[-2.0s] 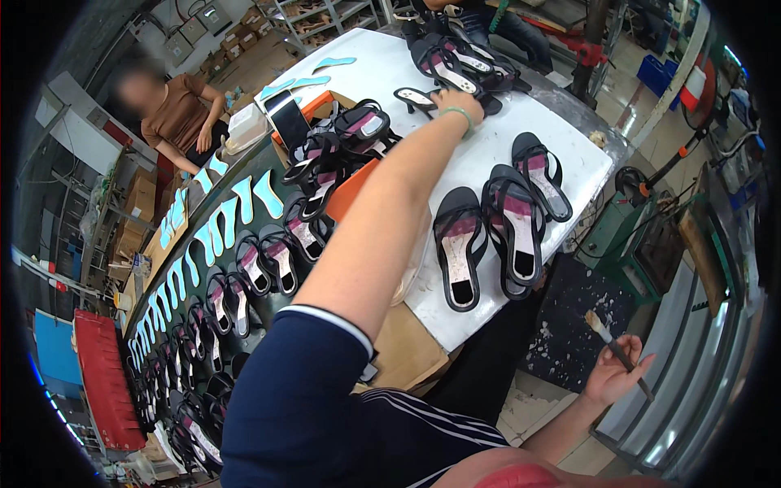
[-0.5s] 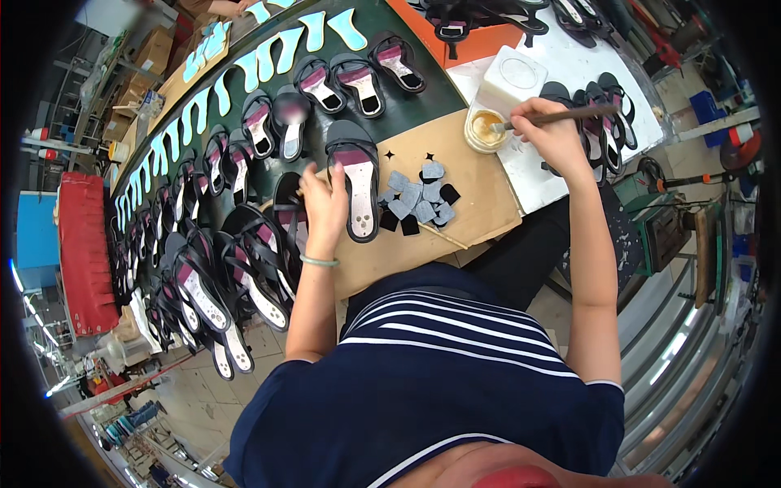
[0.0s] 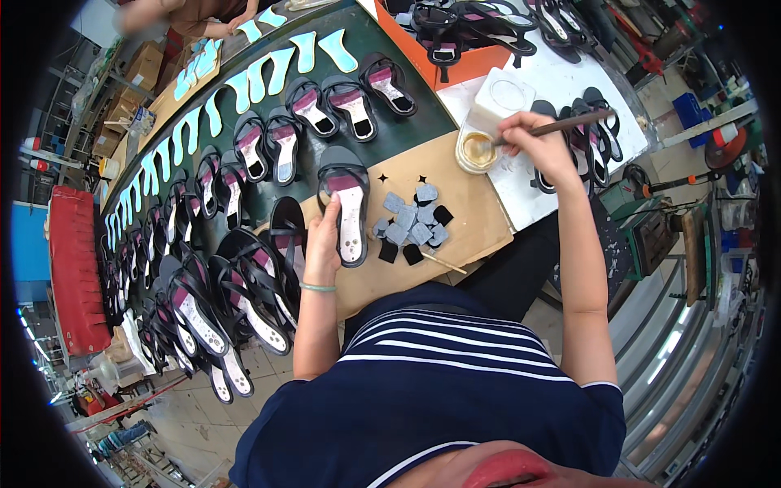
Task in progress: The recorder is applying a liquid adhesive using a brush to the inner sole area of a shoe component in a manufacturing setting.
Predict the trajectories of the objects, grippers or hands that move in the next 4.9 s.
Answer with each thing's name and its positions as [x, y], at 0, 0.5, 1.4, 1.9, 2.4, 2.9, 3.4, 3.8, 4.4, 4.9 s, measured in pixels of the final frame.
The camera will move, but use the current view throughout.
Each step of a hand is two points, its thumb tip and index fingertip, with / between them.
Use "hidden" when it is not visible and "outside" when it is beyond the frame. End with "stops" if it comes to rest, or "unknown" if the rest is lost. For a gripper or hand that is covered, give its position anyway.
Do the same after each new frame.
long-handled glue brush: [549, 128] [549, 177] [498, 173] [491, 171] [503, 165] [498, 160] [495, 167] [495, 155] [530, 144] [544, 144]
black strappy sandal with white and purple insole: [347, 207] [316, 108] [431, 117] [429, 118] [430, 118] [431, 119] [433, 120] [439, 123] stops
left hand: [337, 197]/[350, 204] [261, 132]/[313, 94] [386, 112]/[397, 79] [392, 118]/[392, 85] [392, 117]/[394, 86] [393, 117]/[394, 85] [398, 118]/[400, 87] [400, 118]/[407, 86] [394, 114]/[415, 85] [385, 111]/[412, 77]
right hand: [508, 133]/[502, 131] [556, 159]/[542, 159] [471, 142]/[470, 127] [470, 136]/[471, 121] [477, 129]/[477, 115] [470, 131]/[471, 117] [462, 132]/[461, 118] [464, 129]/[463, 114] [492, 127]/[483, 114] [496, 126]/[486, 117]

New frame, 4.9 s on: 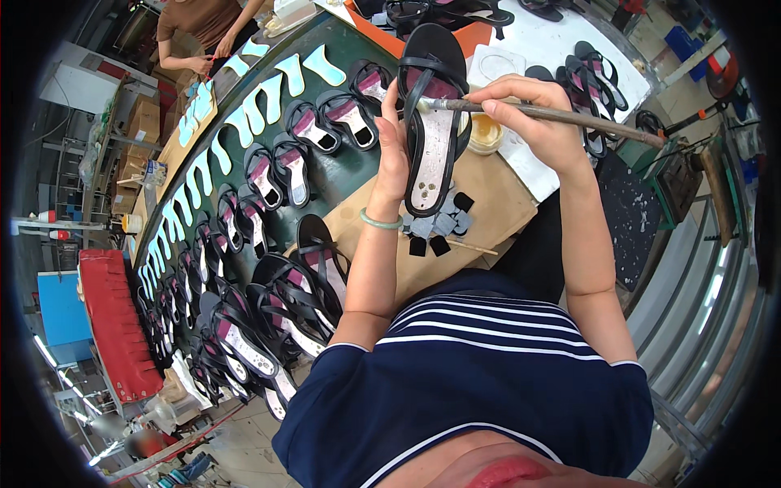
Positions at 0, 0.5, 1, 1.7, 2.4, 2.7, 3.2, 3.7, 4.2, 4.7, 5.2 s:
long-handled glue brush: [541, 113] [541, 155] [492, 131] [480, 148] [461, 169] [455, 183] [466, 195] [484, 209] [567, 154] [556, 109] [530, 123]
black strappy sandal with white and purple insole: [433, 120] [411, 96] [418, 104] [406, 105] [385, 106] [374, 108] [364, 112] [354, 114] [338, 110] [362, 112] [404, 107]
left hand: [377, 117]/[399, 77] [351, 114]/[374, 63] [370, 105]/[375, 72] [369, 121]/[368, 86] [373, 139]/[346, 108] [374, 151]/[328, 119] [373, 165]/[322, 124] [358, 166]/[311, 125] [307, 139]/[298, 105] [301, 121]/[325, 90] [333, 105]/[374, 76]
right hand: [488, 106]/[477, 99] [493, 139]/[484, 131] [453, 108]/[450, 91] [447, 116]/[451, 101] [429, 132]/[436, 117] [417, 145]/[428, 127] [428, 151]/[431, 141] [446, 168]/[450, 165] [525, 136]/[522, 129] [526, 113]/[516, 112] [508, 117]/[492, 111]

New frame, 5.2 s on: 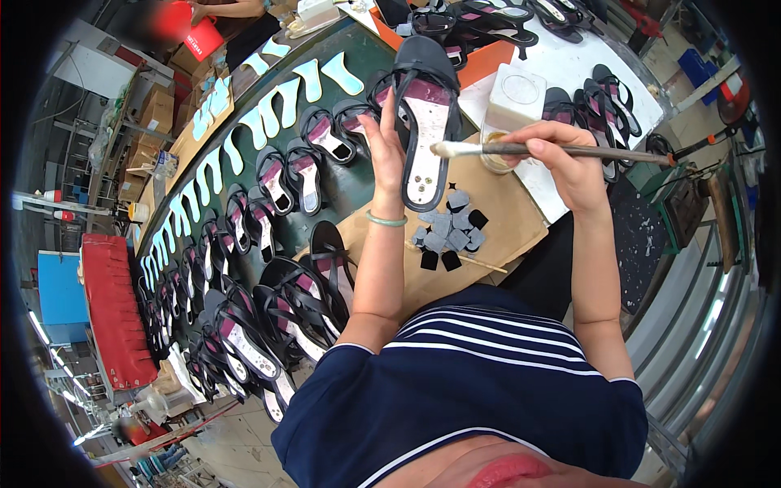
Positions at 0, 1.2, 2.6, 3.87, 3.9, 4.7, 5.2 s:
long-handled glue brush: [552, 150] [541, 175] [578, 110] [624, 152] [629, 149] [554, 197] [544, 212]
black strappy sandal with white and purple insole: [427, 122] [433, 120] [533, 165] [508, 172] [507, 170] [465, 89] [473, 91]
left hand: [358, 114]/[398, 88] [361, 109]/[403, 81] [558, 94]/[571, 101] [527, 93]/[545, 124] [525, 91]/[544, 124] [388, 62]/[449, 46] [395, 60]/[454, 45]
right hand: [532, 143]/[516, 135] [512, 169]/[501, 160] [557, 150]/[546, 143] [602, 173]/[590, 168] [605, 172]/[594, 167] [536, 193]/[527, 178] [520, 196]/[510, 183]

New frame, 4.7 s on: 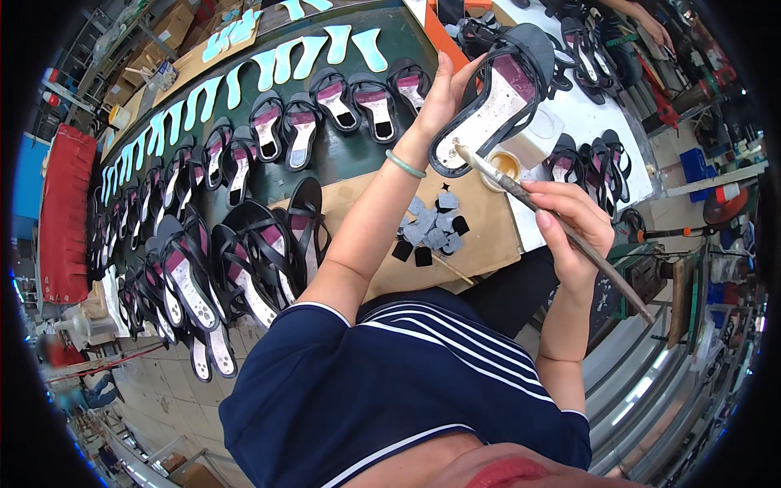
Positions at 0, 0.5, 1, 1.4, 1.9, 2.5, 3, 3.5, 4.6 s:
long-handled glue brush: [555, 222] [544, 232] [581, 226] [621, 170] [643, 151] [645, 174] [697, 182] [677, 223] [531, 148]
black strappy sandal with white and purple insole: [497, 104] [504, 108] [524, 126] [541, 152] [548, 190] [534, 189] [521, 148] [450, 46] [401, 54]
left hand: [442, 52]/[495, 62] [450, 52]/[500, 63] [486, 61]/[524, 80] [548, 67]/[573, 114] [578, 158]/[586, 171] [571, 136]/[573, 162] [532, 64]/[558, 125] [388, 46]/[415, 17] [347, 66]/[375, 33]
right hand: [540, 214]/[537, 198] [525, 212]/[521, 198] [542, 211]/[535, 202] [573, 178]/[563, 171] [590, 180]/[574, 169] [603, 200]/[588, 191] [701, 195]/[684, 164] [677, 201]/[663, 180] [490, 144]/[486, 124]

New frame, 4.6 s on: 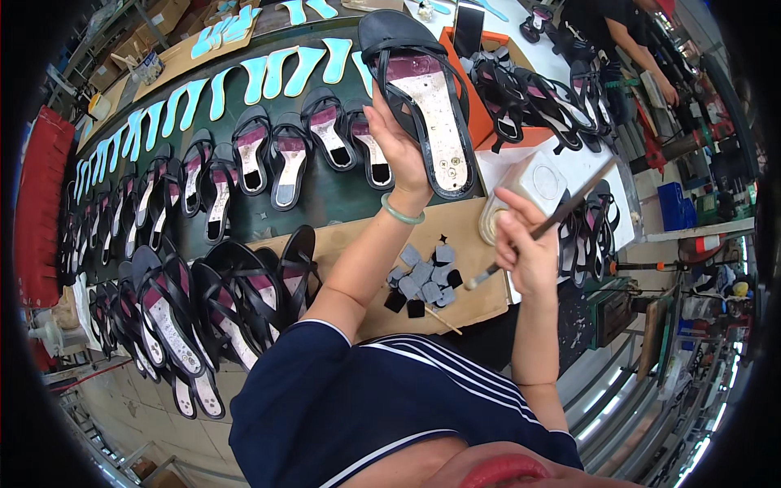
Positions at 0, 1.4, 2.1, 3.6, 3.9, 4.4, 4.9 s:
long-handled glue brush: [543, 227] [511, 294] [505, 308] [578, 278] [611, 229] [544, 285] [551, 285]
black strappy sandal with white and purple insole: [423, 104] [382, 118] [358, 133] [344, 162] [396, 121] [459, 130] [485, 155]
left hand: [360, 108]/[396, 72] [333, 157]/[335, 97] [321, 193]/[295, 132] [331, 234]/[306, 167] [353, 131]/[355, 91] [385, 110]/[434, 86] [418, 103]/[476, 97]
right hand: [504, 219]/[499, 192] [491, 262]/[503, 245] [483, 270]/[505, 253] [566, 252]/[550, 258] [637, 243]/[617, 227] [516, 270]/[520, 253] [517, 275]/[516, 260]

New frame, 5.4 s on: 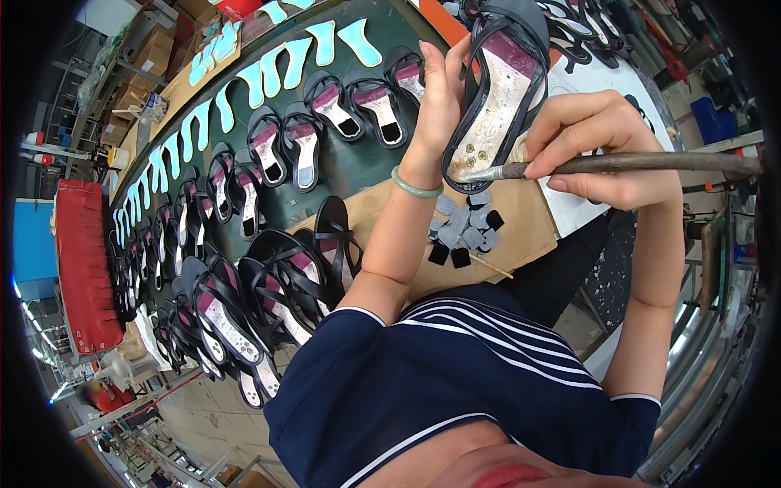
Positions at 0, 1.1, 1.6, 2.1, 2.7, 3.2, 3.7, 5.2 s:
long-handled glue brush: [610, 163] [703, 163] [720, 217] [552, 200] [477, 209] [560, 144] [604, 129] [575, 123]
black strappy sandal with white and purple insole: [500, 93] [391, 92] [424, 95] [356, 77] [275, 109] [372, 74] [455, 84] [397, 77]
small black heel pad: [494, 220] [494, 220] [494, 220] [494, 220] [506, 190] [518, 159] [537, 139] [507, 136]
left hand: [421, 42]/[486, 38] [348, 87]/[387, 73] [377, 89]/[436, 90] [299, 82]/[345, 49] [229, 143]/[266, 86] [318, 75]/[349, 50] [393, 69]/[452, 55] [348, 88]/[392, 48]
right hand: [558, 180]/[541, 174] [702, 153]/[691, 138] [736, 228]/[723, 211] [574, 221]/[565, 202] [490, 213]/[487, 215] [524, 162]/[531, 163] [544, 149]/[552, 147] [519, 138]/[525, 134]

